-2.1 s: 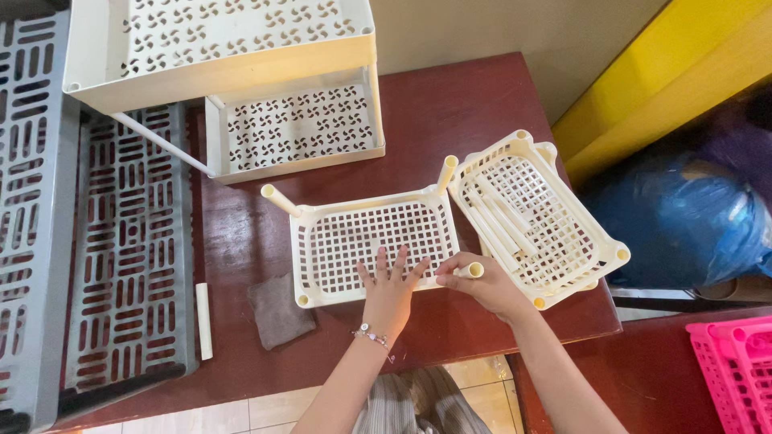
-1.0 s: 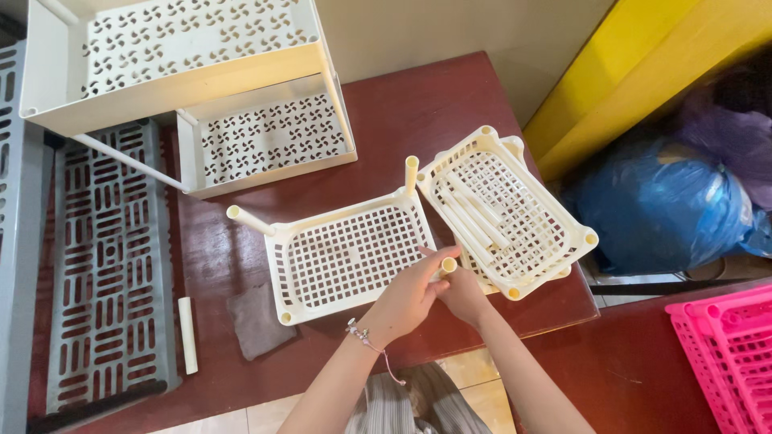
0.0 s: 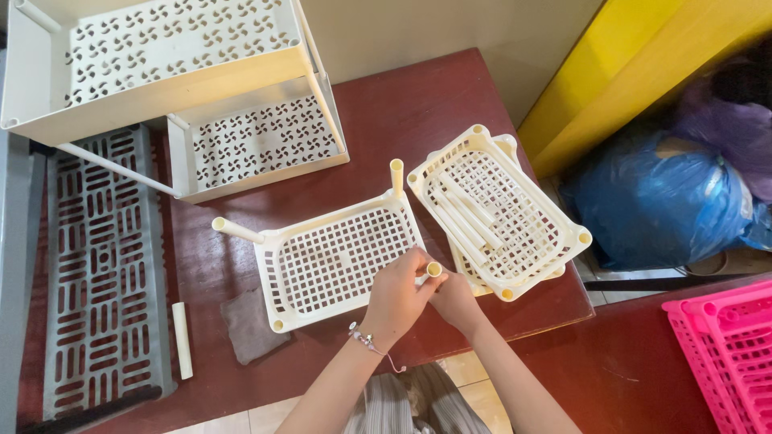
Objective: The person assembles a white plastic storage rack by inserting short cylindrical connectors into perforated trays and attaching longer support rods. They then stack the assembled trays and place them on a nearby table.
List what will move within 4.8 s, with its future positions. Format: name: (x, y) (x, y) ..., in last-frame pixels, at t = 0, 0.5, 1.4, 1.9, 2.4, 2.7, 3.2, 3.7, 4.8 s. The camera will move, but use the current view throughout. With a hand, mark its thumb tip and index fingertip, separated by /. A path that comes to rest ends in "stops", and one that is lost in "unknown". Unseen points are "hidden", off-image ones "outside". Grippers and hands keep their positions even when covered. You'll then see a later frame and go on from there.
long white plastic rod: (428, 274) (431, 274) (425, 278) (390, 290) (196, 309) (153, 320) (158, 320) (142, 341) (142, 341)
left hand: (442, 275)/(427, 267) (449, 276)/(429, 266) (436, 281)/(428, 269) (414, 266)/(410, 255) (238, 293)/(215, 278) (192, 311)/(175, 301) (201, 311)/(180, 298) (249, 262)/(222, 239) (264, 226)/(248, 248)
right hand: (417, 290)/(422, 285) (425, 289)/(425, 281) (426, 287)/(429, 277) (420, 290)/(426, 255) (416, 289)/(416, 251) (411, 285)/(416, 242) (396, 282)/(394, 251) (317, 299)/(312, 269) (317, 309)/(312, 274)

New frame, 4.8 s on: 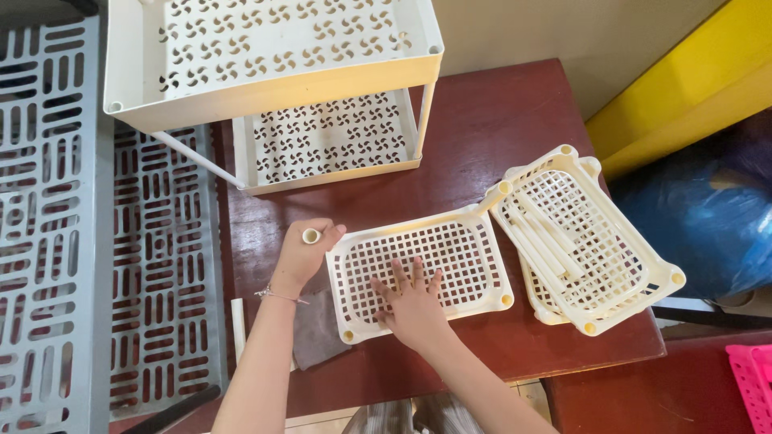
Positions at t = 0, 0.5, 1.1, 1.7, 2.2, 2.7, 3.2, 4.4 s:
long white plastic rod: (314, 236) (253, 255) (244, 330) (247, 317) (243, 317) (249, 340) stops
left hand: (343, 228)/(324, 249) (270, 256)/(253, 245) (281, 326)/(243, 306) (267, 332)/(253, 301) (263, 331)/(244, 305) (309, 302)/(289, 279) (438, 326)/(418, 266) (440, 328)/(428, 269)
right hand: (378, 315)/(375, 279) (376, 311)/(374, 277) (375, 313)/(374, 277) (377, 311)/(374, 276) (376, 310)/(374, 275) (380, 310)/(376, 276) (481, 231)/(500, 216) (481, 205)/(490, 196)

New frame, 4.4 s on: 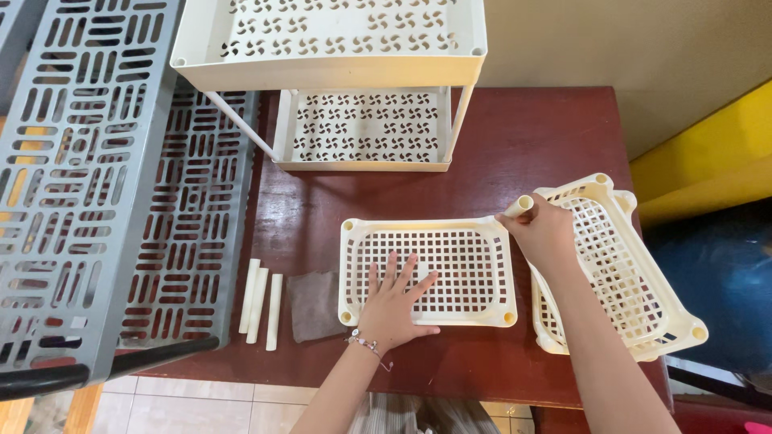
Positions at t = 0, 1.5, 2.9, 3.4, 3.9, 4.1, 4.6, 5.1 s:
long white plastic rod: (516, 209) (521, 205) (244, 259) (249, 275) (246, 290) stops
left hand: (437, 334)/(436, 273) (438, 332)/(436, 273) (257, 289)/(241, 262) (260, 311)/(248, 281) (334, 299)/(316, 272) (354, 299)/(332, 270) (367, 333)/(352, 300) (361, 323)/(343, 294)
right hand: (501, 220)/(513, 213) (502, 212)/(519, 212) (387, 310)/(399, 260) (388, 312)/(401, 259) (386, 312)/(400, 260) (385, 324)/(396, 269) (405, 325)/(391, 281) (409, 317)/(395, 287)

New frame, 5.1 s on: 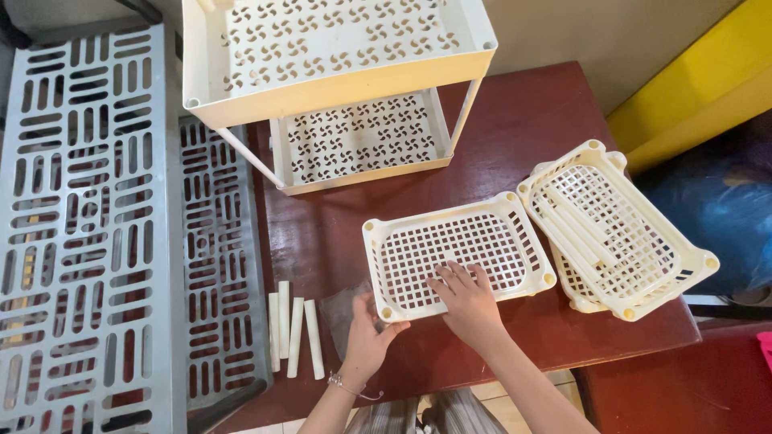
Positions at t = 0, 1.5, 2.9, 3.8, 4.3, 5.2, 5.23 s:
short white plastic connector: hidden (382, 307) (386, 306) (320, 297) stops
left hand: (406, 321)/(382, 298) (387, 263)/(373, 242) (393, 310)/(389, 297) (330, 290)/(318, 285) (370, 247)/(351, 214) (376, 222)/(365, 220) (374, 220)/(363, 220)
right hand: (449, 306)/(430, 280) (431, 286)/(431, 250) (432, 293)/(436, 251) stops

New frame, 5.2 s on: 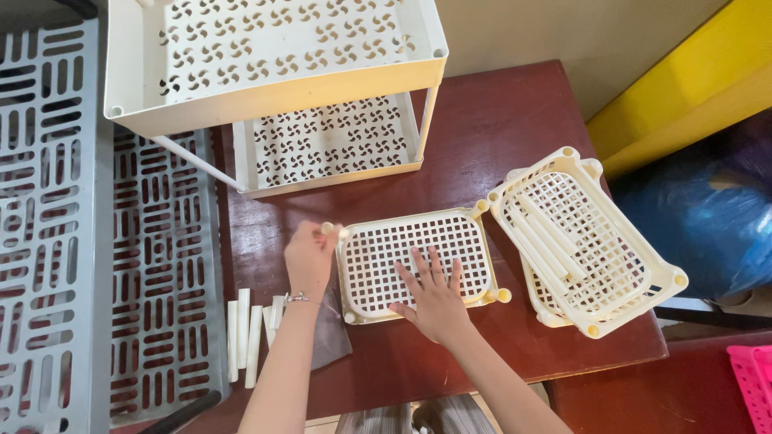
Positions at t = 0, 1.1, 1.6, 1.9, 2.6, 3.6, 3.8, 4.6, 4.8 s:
short white plastic connector: (328, 229) (298, 298) stops
short white plastic connector: (499, 295) hidden (493, 298) (492, 294) (491, 295) (284, 301) stops
left hand: (335, 229)/(323, 228) (404, 306)/(384, 263) (466, 313)/(468, 269) (464, 312)/(467, 268) (467, 309)/(466, 268) (296, 303)/(279, 294) (297, 307)/(277, 293) (433, 319)/(433, 266) (434, 318)/(433, 264)
right hand: (391, 306)/(399, 263) (463, 273)/(473, 262) (491, 303)/(503, 296) (500, 301)/(495, 294) (502, 299)/(495, 298) (390, 299)/(392, 281) (397, 292)/(397, 278) (462, 218)/(488, 199) (464, 211)/(486, 204)

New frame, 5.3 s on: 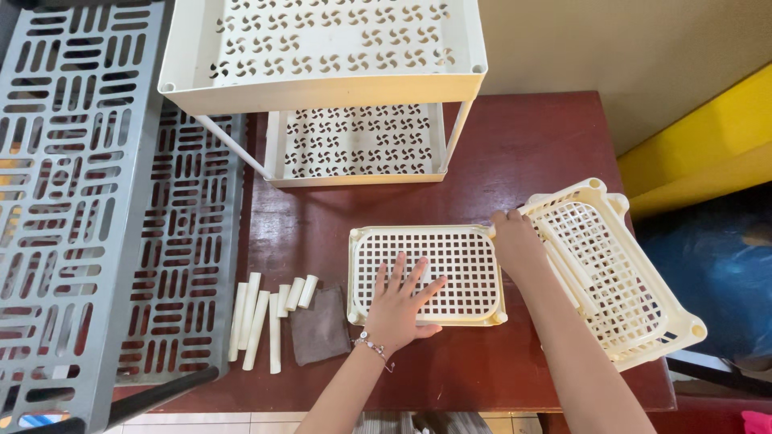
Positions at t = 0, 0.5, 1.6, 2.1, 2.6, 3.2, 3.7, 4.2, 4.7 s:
white perforated plastic tray: (426, 275) (427, 275) (425, 275) (425, 275) (427, 275) (424, 265) (430, 280) (429, 294) (421, 287)
short white plastic connector: (493, 230) (494, 229) (493, 226) (495, 228) (492, 226) (519, 229) (560, 247) (526, 271) (492, 302)
left hand: (437, 331)/(446, 277) (437, 331)/(445, 277) (436, 330)/(444, 276) (437, 331)/(444, 277) (444, 323)/(441, 274) (338, 256)/(350, 246) (296, 280)/(324, 267) (329, 302)/(334, 298) (357, 320)/(367, 306)
right hand: (497, 239)/(500, 220) (494, 239)/(501, 220) (491, 226)/(501, 220) (498, 228)/(505, 221) (497, 229)/(506, 218) (532, 238)/(515, 233) (577, 260)/(548, 255) (542, 283)/(529, 284) (495, 309)/(508, 307)

